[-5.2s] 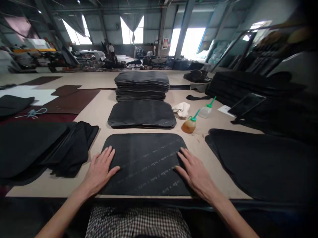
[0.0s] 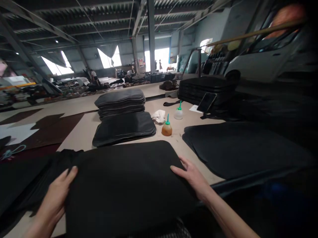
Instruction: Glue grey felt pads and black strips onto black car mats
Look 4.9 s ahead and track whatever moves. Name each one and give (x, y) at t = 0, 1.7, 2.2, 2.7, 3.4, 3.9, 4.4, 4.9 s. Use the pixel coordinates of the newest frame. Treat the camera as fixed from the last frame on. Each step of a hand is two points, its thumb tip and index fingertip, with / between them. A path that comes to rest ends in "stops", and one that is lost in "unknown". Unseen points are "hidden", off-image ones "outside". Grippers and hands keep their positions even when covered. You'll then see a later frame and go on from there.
plain black car mat: (128, 188) (128, 177) (139, 175) (142, 166) (137, 168) (133, 174) (131, 172) (128, 175)
amber glue bottle with green nozzle: (167, 130) (168, 127) (143, 148) (93, 184) (97, 164) (111, 148) (162, 135) (177, 138)
right hand: (172, 164)/(170, 155) (163, 128)/(168, 123) (141, 151)/(141, 140) (91, 191)/(93, 172) (92, 169)/(96, 157) (105, 150)/(109, 142) (158, 136)/(162, 130) (175, 139)/(176, 133)

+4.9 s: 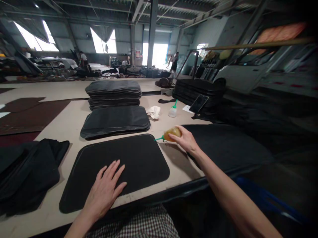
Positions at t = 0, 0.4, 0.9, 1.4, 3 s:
plain black car mat: (119, 169) (119, 169) (119, 168) (110, 171) (110, 171)
amber glue bottle with green nozzle: (172, 135) (192, 158) (171, 176) (104, 188) hidden
left hand: (124, 184)/(126, 167) (124, 185)/(126, 167) (121, 182)/(123, 167) (2, 206)/(39, 180) outside
right hand: (170, 135)/(172, 130) (192, 158)/(190, 149) (171, 177)/(170, 166) (100, 192)/(105, 176) unknown

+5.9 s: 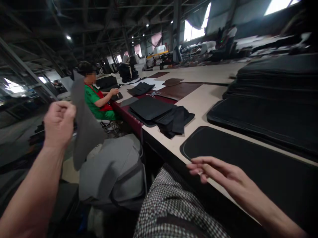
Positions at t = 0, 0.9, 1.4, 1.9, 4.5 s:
grey felt pad: (85, 126) (192, 195) (195, 191) (245, 172) (273, 181)
left hand: (74, 108)/(71, 106) (149, 180)/(150, 185) unknown
right hand: (205, 165)/(191, 161) (220, 187)/(210, 176) (239, 197)/(228, 190) outside outside

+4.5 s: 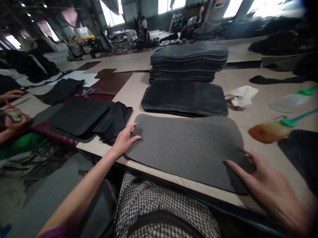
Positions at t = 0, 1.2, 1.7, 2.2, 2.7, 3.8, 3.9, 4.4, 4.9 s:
grey felt pad: (186, 149) (187, 148) (180, 149) (175, 149) (174, 146) (171, 148) (169, 147) (175, 148) (176, 150)
left hand: (140, 137)/(137, 125) (139, 138)/(137, 128) (139, 138)/(140, 127) (150, 146)/(153, 131) (153, 150)/(157, 139) (154, 150)/(159, 140) (153, 149)/(158, 141) stops
right hand: (230, 161)/(241, 152) (229, 162)/(238, 153) (231, 163)/(226, 148) (243, 167)/(225, 152) (167, 134)/(170, 124) (273, 164)/(263, 162) (276, 173)/(269, 173) (237, 165)/(218, 154) (290, 228)/(250, 198)

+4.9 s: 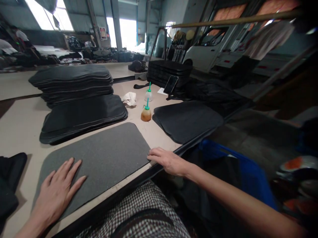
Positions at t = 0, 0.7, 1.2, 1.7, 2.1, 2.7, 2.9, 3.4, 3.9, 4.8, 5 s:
grey felt pad: (97, 165) (98, 163) (98, 163) (98, 165) (99, 162) (102, 162) (102, 162) (101, 162) (101, 162) (105, 163) (105, 164)
left hand: (77, 183)/(83, 169) (79, 182)/(81, 165) (80, 182)/(81, 164) (79, 181)/(81, 163) (79, 181)/(81, 164) (80, 180)/(81, 162) (79, 180)/(82, 163) (80, 179)/(82, 162) (79, 180)/(82, 163) (82, 178)/(81, 161) (59, 167)/(62, 158)
right hand: (161, 160)/(147, 160) (149, 163)/(147, 162) (150, 161)/(149, 163) (158, 163)/(150, 164) (115, 149)/(108, 144) (134, 123)/(136, 124) (134, 123)/(136, 124) (130, 129)/(130, 130) (134, 123)/(134, 124) (115, 139)/(114, 132) (114, 141)/(114, 132)

